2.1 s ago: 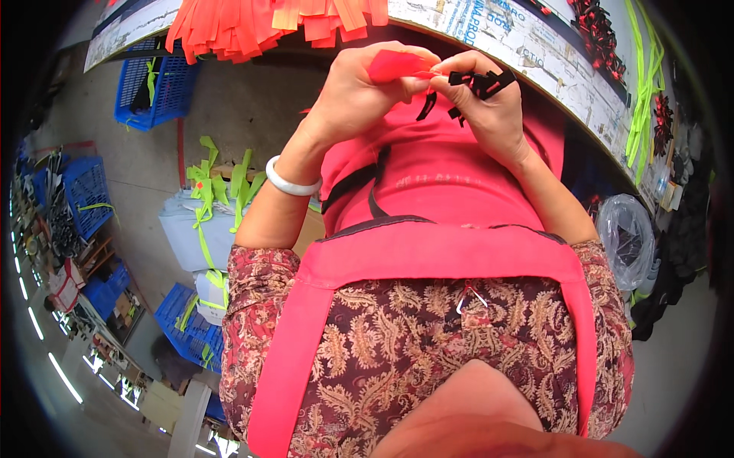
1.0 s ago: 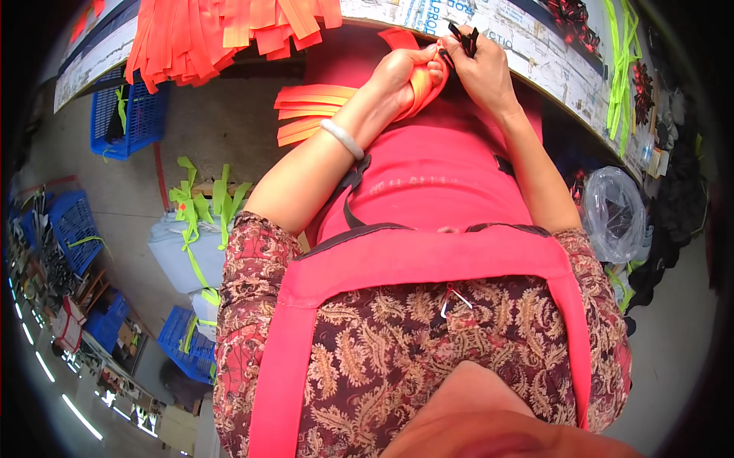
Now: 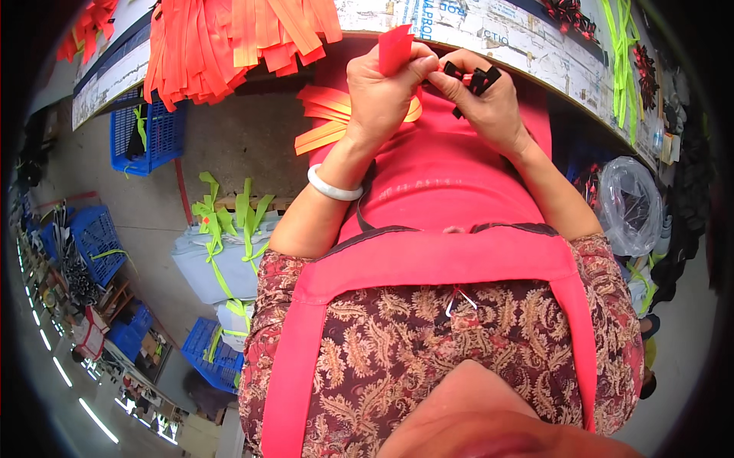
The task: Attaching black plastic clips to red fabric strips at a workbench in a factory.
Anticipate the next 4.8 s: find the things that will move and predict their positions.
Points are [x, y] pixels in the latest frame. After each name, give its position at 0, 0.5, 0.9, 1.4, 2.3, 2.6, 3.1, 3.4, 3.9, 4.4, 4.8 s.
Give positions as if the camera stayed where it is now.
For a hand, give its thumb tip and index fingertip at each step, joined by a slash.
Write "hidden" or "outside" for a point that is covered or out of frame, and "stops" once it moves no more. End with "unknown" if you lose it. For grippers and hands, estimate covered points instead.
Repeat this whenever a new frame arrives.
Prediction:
bundle of red fabric strips: [384, 80] [384, 67] [288, 65] [250, 111] [311, 90] [299, 105] [279, 89] [292, 82] [352, 91] [287, 88] [296, 93]
handful of black clips: [475, 80] [445, 95] [419, 39] outside [349, 29] [352, 23] [332, 45] [336, 60] [349, 65] [361, 70] [385, 53]
red fabric strip: [414, 105] [435, 76] [384, 31] outside hidden hidden hidden hidden hidden hidden hidden
left hand: [431, 60]/[432, 55] [434, 55]/[435, 50] [319, 48]/[327, 43] [280, 92]/[290, 86] [344, 98]/[353, 103] [268, 81]/[316, 77] [314, 85]/[307, 80] [321, 89]/[319, 87] [360, 84]/[355, 80] [321, 79]/[320, 67] [322, 79]/[329, 83]
right hand: [434, 78]/[438, 79] [415, 93]/[414, 84] [370, 50]/[386, 62] outside [326, 53]/[322, 53] [316, 36]/[310, 36] [311, 63]/[319, 67] [319, 81]/[327, 84] [352, 91]/[357, 98] [336, 88]/[350, 93] [351, 63]/[345, 76]

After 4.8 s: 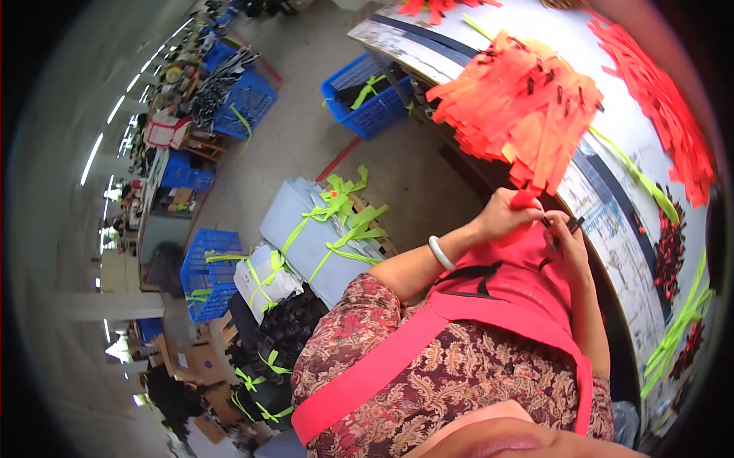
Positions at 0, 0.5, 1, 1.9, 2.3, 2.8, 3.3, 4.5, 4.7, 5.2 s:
bundle of red fabric strips: [522, 204] [535, 204] [536, 217] [539, 228] [543, 231] [544, 211] [544, 217] [535, 195] [534, 194] [535, 200]
handful of black clips: [570, 227] [571, 228] [581, 230] [588, 232] [590, 231] [590, 233] [587, 233] [590, 234] [588, 234] [582, 235]
black clip with red slider: hidden hidden hidden hidden hidden [566, 239] [564, 239] [550, 231] [548, 232] [545, 240]
left hand: [539, 211]/[539, 216] [553, 211]/[553, 212] [552, 222]/[552, 219] [556, 238]/[561, 227] [556, 237]/[563, 230] [558, 219]/[562, 218] [558, 223]/[559, 229] [552, 212]/[556, 211] [550, 213]/[555, 214] [550, 216]/[552, 219]
right hand: [553, 216]/[543, 219] [570, 214]/[553, 223] [572, 222]/[565, 216] [580, 220]/[567, 219] [576, 217]/[568, 215] [578, 218]/[568, 219] [574, 219]/[563, 221] [571, 222]/[567, 222] [567, 225]/[562, 227] [560, 231]/[557, 234]

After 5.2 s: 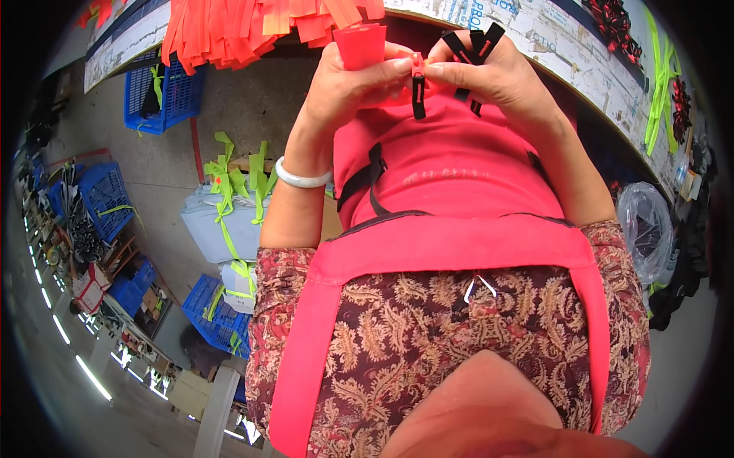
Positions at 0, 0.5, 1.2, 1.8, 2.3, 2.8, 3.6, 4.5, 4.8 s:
bundle of red fabric strips: [361, 50] [360, 45] [364, 45] [390, 58] [393, 67] [387, 72] [382, 75] [388, 74] [391, 70]
handful of black clips: [474, 48] [469, 43] [467, 41] [479, 71] [473, 77] [467, 83] [470, 86] stops
red fabric strip: [408, 89] [403, 91] [407, 93] [419, 60] [421, 65] [413, 68] [410, 73] [415, 76] [420, 71]
black clip with red slider: [419, 90] [419, 87] [418, 93] [427, 75] [425, 91] [414, 94] [418, 98] stops
left hand: [401, 54]/[409, 53] [402, 58]/[408, 56] [403, 63]/[410, 62] [423, 64]/[427, 51] [416, 72]/[424, 63] [416, 78]/[424, 70] [415, 80]/[422, 68] [414, 85]/[423, 79] [420, 76]/[428, 70]
right hand: [432, 65]/[433, 68] [430, 61]/[427, 61] [425, 63]/[427, 67] [433, 69]/[432, 52] [427, 75]/[431, 63] [420, 83]/[420, 67] [418, 87]/[421, 76] stops

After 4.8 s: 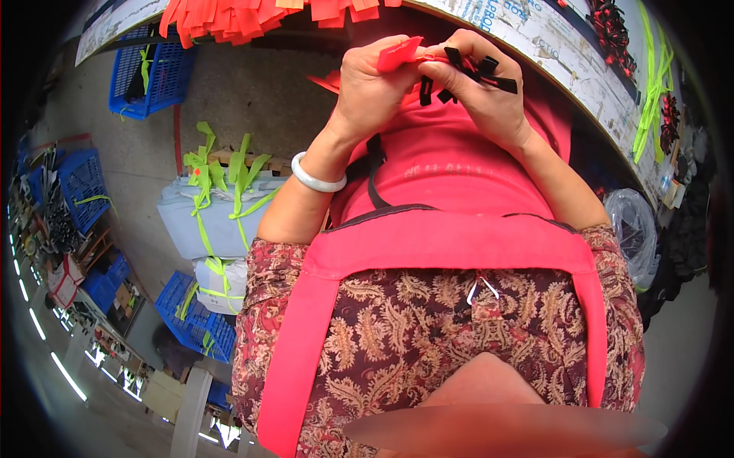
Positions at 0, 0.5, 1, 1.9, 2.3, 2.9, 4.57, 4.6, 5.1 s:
bundle of red fabric strips: [396, 56] [395, 57] [391, 55] [372, 32] [393, 75] [392, 39] [376, 42] [382, 42] [389, 36]
handful of black clips: [479, 72] [481, 75] [473, 66] [461, 66] [490, 50] [489, 48] [482, 57] [480, 59] [493, 51]
red fabric strip: [425, 58] [425, 62] [421, 60] [417, 57] [429, 73] [425, 70] [411, 80] [414, 80] [429, 68]
black clip with red slider: [425, 87] [423, 87] [418, 92] [417, 85] [443, 67] [444, 68] [426, 70] [430, 72] [437, 69]
left hand: [424, 64]/[433, 59] [424, 69]/[434, 57] [418, 68]/[431, 56] [411, 38]/[416, 35] [424, 90]/[423, 83] [432, 47]/[437, 44] [416, 49]/[420, 40] [419, 49]/[423, 40] [429, 47]/[433, 42]
right hand: [427, 71]/[430, 62] [431, 66]/[433, 59] [423, 66]/[427, 60] [423, 68]/[441, 79] [454, 40]/[447, 40] [454, 44]/[448, 42] [450, 57]/[441, 40] [447, 61]/[438, 40] [463, 50]/[454, 49]

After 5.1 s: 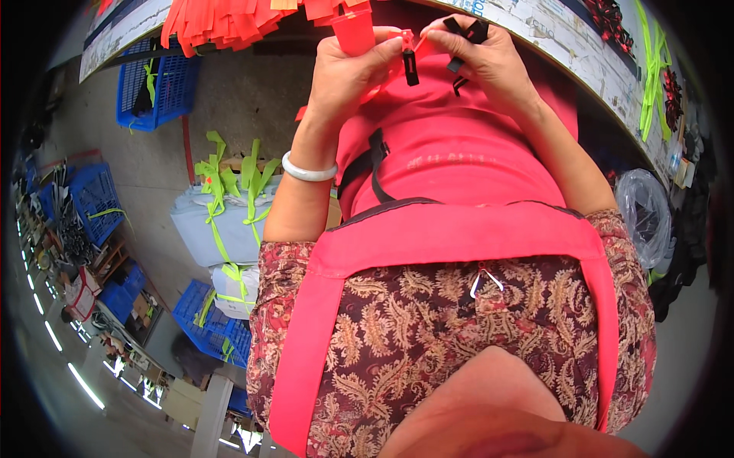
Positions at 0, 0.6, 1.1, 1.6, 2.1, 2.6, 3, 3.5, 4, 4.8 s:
bundle of red fabric strips: [354, 37] [353, 41] [373, 40] [380, 62] [392, 67] [381, 56] [327, 27] [301, 38] [376, 32] [389, 26]
handful of black clips: [468, 35] [462, 41] [478, 39] [472, 69] [468, 74] [472, 62] [415, 62] outside [422, 11] [452, 12]
red fabric strip: [401, 63] [397, 73] [409, 62] [418, 58] [423, 64] [417, 79] [383, 58] outside hidden hidden
black clip with red slider: [409, 63] [409, 77] [431, 63] [428, 77] [433, 87] [431, 84] [387, 89] hidden hidden hidden
left hand: [396, 41]/[402, 35] [397, 49]/[406, 44] [415, 52]/[418, 42] [418, 61]/[423, 50] [424, 72]/[431, 59] [423, 60]/[426, 54] [367, 24]/[372, 22] [340, 30]/[344, 27] [403, 40]/[407, 40] [404, 17]/[401, 19]
right hand: [434, 38]/[427, 39] [427, 53]/[429, 58] [436, 38]/[430, 36] [428, 74]/[430, 49] [426, 76]/[431, 61] [430, 67]/[430, 59] [384, 80]/[381, 69] unknown

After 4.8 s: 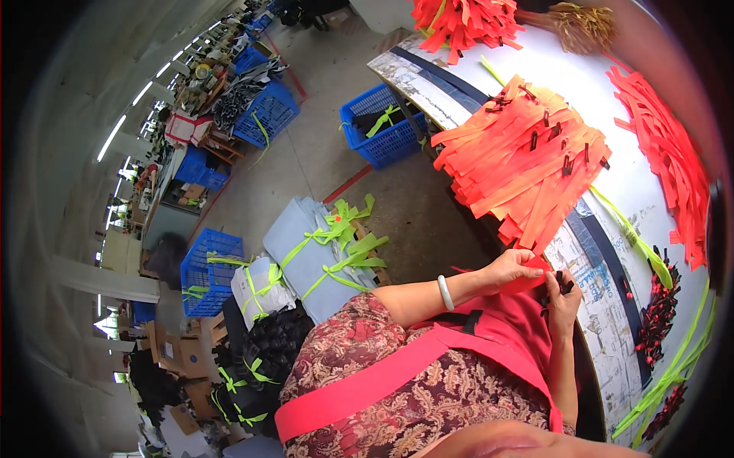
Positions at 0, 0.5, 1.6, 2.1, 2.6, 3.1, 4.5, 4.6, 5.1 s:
bundle of red fabric strips: [532, 268] [528, 277] [532, 289] [533, 280] [529, 285] [528, 276] [530, 280] stops
handful of black clips: [563, 284] [558, 288] [565, 292] [548, 305] [547, 308] [569, 298] stops
left hand: [542, 270]/[540, 269] [537, 286]/[535, 286] [542, 298]/[540, 298] [539, 290]/[540, 292] [536, 298]/[536, 299] [542, 282]/[541, 286] [543, 285]/[548, 286] [544, 285]/[548, 286] [542, 291]/[546, 290]
right hand: [551, 275]/[549, 282] [549, 278]/[548, 282] [556, 279]/[550, 284] [534, 300]/[532, 307] [532, 303]/[527, 308] [562, 286]/[554, 285] [560, 290]/[553, 290] [562, 289]/[554, 289] [552, 293]/[553, 289]

